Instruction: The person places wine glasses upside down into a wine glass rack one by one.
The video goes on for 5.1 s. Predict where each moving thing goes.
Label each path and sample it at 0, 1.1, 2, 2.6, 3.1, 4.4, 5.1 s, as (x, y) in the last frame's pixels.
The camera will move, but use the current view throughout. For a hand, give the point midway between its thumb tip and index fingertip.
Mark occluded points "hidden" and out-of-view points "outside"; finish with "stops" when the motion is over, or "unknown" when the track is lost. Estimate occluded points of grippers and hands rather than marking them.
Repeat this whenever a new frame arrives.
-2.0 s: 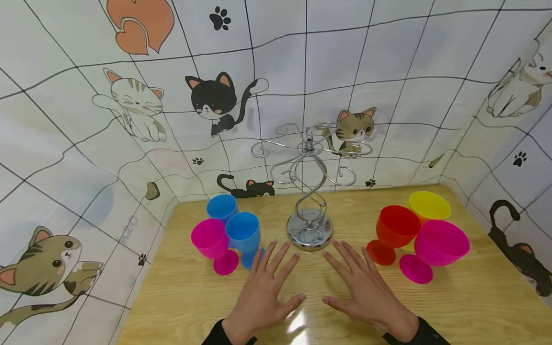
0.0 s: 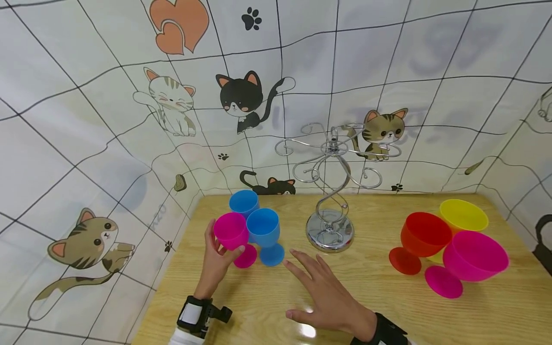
pink plastic wine glass: (234, 238) (237, 253) (311, 259) (340, 259) stops
left hand: (231, 233) (234, 251) (311, 253) (342, 252) (341, 254) (331, 257) (339, 261)
right hand: (289, 287) (306, 276) (350, 259) (357, 255) (348, 254) stops

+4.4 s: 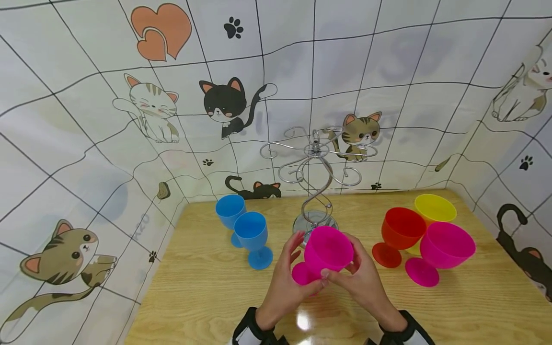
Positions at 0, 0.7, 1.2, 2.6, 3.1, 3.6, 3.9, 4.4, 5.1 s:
left hand: (318, 254) (326, 258) (321, 256) (329, 261) (331, 264) (331, 268) (329, 268) (329, 271) (284, 246)
right hand: (334, 250) (335, 252) (343, 247) (330, 260) (331, 263) unknown

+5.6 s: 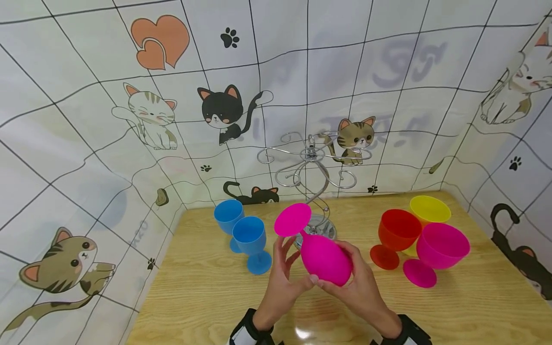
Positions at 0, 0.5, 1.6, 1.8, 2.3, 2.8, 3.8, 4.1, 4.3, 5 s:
pink plastic wine glass: (317, 250) (314, 252) (311, 254) (310, 254) (314, 253) (320, 258) (320, 258) (308, 250) (298, 243) (253, 214)
left hand: (303, 247) (318, 255) (317, 257) (317, 257) (322, 261) (327, 264) (327, 264) (317, 258) (307, 250) (263, 225)
right hand: (330, 259) (328, 261) (322, 266) (320, 268) (325, 262) (324, 260) (323, 261) (326, 262) (327, 265) (329, 273)

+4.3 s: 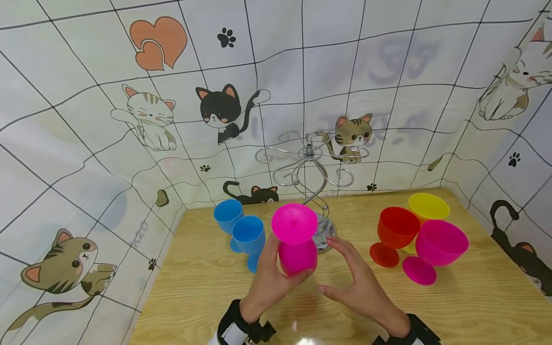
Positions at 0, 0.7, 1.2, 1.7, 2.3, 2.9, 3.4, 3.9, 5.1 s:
pink plastic wine glass: (297, 241) (252, 213) (240, 193) (239, 179) (242, 167) (251, 163) (261, 162) (273, 160) (298, 156)
left hand: (306, 248) (262, 224) (246, 198) (245, 183) (247, 170) (256, 165) (266, 165) (278, 164) (301, 159)
right hand: (326, 263) (328, 270) (334, 270) (341, 273) stops

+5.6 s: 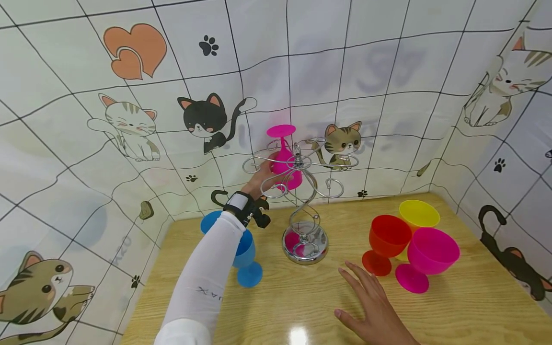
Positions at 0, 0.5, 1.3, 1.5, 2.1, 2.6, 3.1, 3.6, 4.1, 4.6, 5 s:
pink plastic wine glass: (285, 160) (280, 161) (274, 166) stops
left hand: (290, 163) (285, 163) (279, 169) (280, 171) (281, 174) (269, 168) (258, 188) (277, 243) (302, 284) (306, 294) (308, 294)
right hand: (338, 290) (338, 290) (340, 290) (341, 290) (342, 291) (340, 292) (337, 291) (335, 285) (333, 287) (329, 293) (353, 281)

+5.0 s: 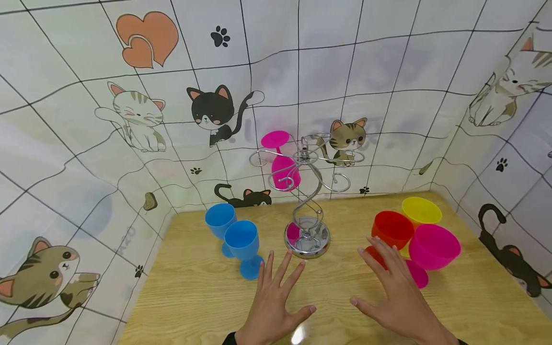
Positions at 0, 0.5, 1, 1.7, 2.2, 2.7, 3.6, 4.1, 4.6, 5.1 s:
pink plastic wine glass: (430, 252) (430, 252) (430, 252) (431, 252) (437, 254) (440, 257) (374, 260) (333, 270) (320, 269) (317, 269)
right hand: (358, 275) (426, 246) (456, 243) (441, 243) (447, 244) (447, 248) (377, 252) (335, 261) (322, 264) (319, 266)

